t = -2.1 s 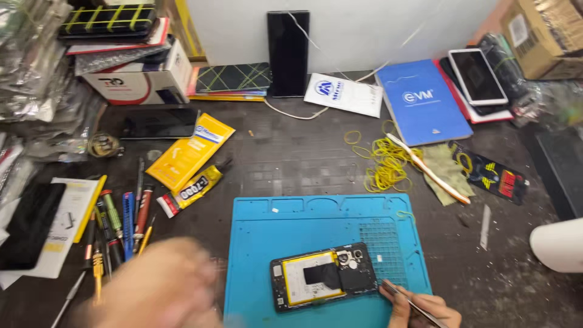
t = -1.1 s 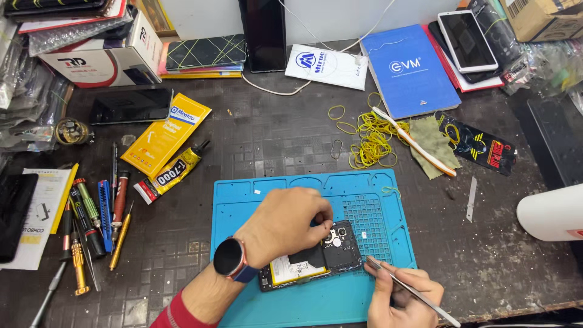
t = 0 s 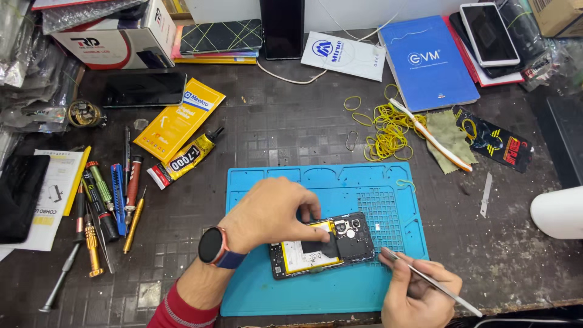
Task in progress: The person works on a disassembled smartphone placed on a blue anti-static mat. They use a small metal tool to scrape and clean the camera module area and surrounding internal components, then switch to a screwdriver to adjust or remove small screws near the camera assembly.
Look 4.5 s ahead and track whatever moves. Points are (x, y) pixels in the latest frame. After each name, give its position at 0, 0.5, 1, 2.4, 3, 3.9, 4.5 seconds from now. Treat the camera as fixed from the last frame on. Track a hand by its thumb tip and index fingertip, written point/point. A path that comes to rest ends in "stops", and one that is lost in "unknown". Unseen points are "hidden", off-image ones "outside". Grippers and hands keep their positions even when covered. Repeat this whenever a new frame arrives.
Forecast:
metal tweezers: (434, 282) (433, 280) (426, 284) (423, 286) (428, 287) (420, 281) (427, 282)
left hand: (323, 242)/(310, 220) (327, 264)/(314, 215) (327, 264)/(314, 214) (327, 265)/(318, 213) (328, 264)/(317, 213) (327, 264)/(317, 214) (321, 233)/(319, 222)

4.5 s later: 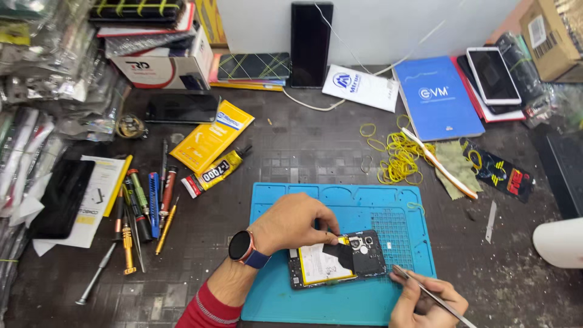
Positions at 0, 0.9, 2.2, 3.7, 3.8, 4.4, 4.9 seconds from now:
metal tweezers: (435, 299) (423, 285) (442, 297) (446, 296) (442, 300) (416, 323) (417, 321)
silver precision screwdriver: (97, 274) (97, 274) (97, 274) (97, 274) (97, 274) (97, 274) (249, 274)
left hand: (335, 244)/(333, 233) (128, 290)/(146, 295) (328, 299)/(317, 259) (327, 307)/(312, 268) (321, 302)/(311, 264) (355, 278)/(367, 247) (357, 276)/(364, 254)
right hand: (414, 275)/(432, 281) (416, 272)/(409, 270) (420, 276)/(440, 280) (415, 282)/(425, 278) (410, 283)/(415, 277) (387, 305)/(397, 304) (386, 302)/(392, 300)

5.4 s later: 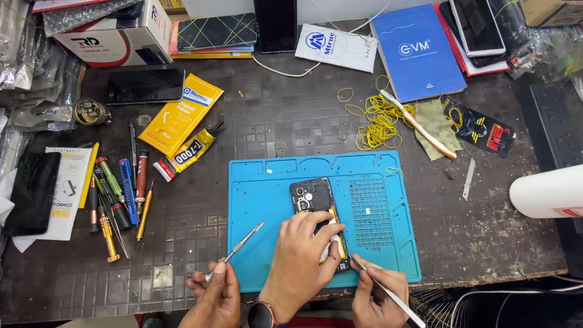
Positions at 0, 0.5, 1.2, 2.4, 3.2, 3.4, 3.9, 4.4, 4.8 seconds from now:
metal tweezers: (388, 291) (390, 290) (408, 255) (461, 155) stops
silver precision screwdriver: (231, 254) (265, 222) (275, 232) (334, 248) (354, 288) (358, 279) (378, 263) (411, 236) (410, 236)
left hand: (335, 248)/(340, 228) (305, 241)/(291, 219) (280, 239)/(272, 226) (341, 268)/(328, 253) (342, 273)/(343, 263) (334, 264)/(341, 260) (328, 255)/(335, 257) (342, 248)/(296, 222) (341, 250)/(287, 203)
right hand: (365, 269)/(371, 267) (366, 270)/(374, 267) (394, 258)/(407, 236) (332, 296)/(343, 274) (359, 300)/(347, 297) (368, 287)/(358, 282) (396, 259)/(392, 255) (418, 235)/(439, 222) (395, 238)/(448, 220)

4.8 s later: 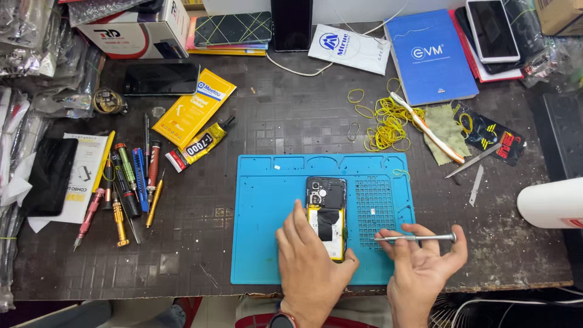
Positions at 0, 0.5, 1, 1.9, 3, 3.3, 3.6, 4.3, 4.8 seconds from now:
disassembled black smartphone: (325, 224) (328, 228) (326, 224) (306, 238) stops
silver precision screwdriver: (415, 238) (413, 237) (414, 239) (393, 233) (372, 222) (369, 229) (367, 227) (369, 227) (372, 230)
left hand: (345, 248)/(294, 199) (315, 222)/(346, 192) (312, 221)/(332, 212) (317, 270)/(312, 211) (333, 265)/(321, 214) stops
right hand: (399, 239)/(454, 224) (397, 238)/(452, 223) (398, 237)/(456, 229) (373, 236)/(422, 227) (365, 229)/(390, 213) (364, 234)/(385, 218) (365, 232)/(377, 218) (367, 233)/(383, 219) (356, 234)/(380, 225)

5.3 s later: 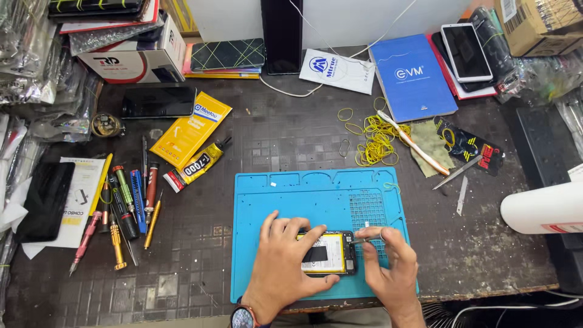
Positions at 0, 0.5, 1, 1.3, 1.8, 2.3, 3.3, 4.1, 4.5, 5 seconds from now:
left hand: (335, 281)/(322, 229) (335, 280)/(322, 228) (335, 281)/(323, 228) (335, 281)/(323, 228) (335, 280)/(323, 227) (334, 279)/(323, 227) (335, 279)/(322, 226) (320, 233)/(324, 223) (308, 198)/(311, 191) (301, 186)/(302, 179)
right hand: (362, 244)/(385, 228) (358, 246)/(378, 230) (359, 242)/(384, 225) (360, 243)/(387, 227) (362, 246)/(383, 227) (362, 243)/(387, 219) (368, 240)/(409, 214) (368, 249)/(412, 233) (364, 248)/(400, 230) (361, 250)/(380, 241)

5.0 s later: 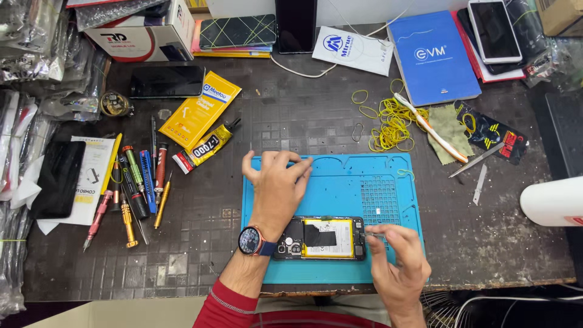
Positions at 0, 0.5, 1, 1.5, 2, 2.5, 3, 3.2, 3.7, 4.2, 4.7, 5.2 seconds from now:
left hand: (309, 171)/(311, 164) (300, 169)/(300, 159) (300, 170)/(299, 159) (299, 171)/(299, 162) (300, 172)/(300, 164) (300, 173)/(300, 163) (300, 172)/(299, 164) (300, 174)/(299, 166) (300, 174)/(300, 167) (303, 174)/(304, 169) stops
right hand: (371, 238)/(392, 229) (374, 239)/(388, 227) (367, 240)/(390, 225) (368, 235)/(394, 219) (375, 234)/(401, 218) (367, 234)/(401, 215) (369, 234)/(400, 217) (373, 235)/(396, 220) stops

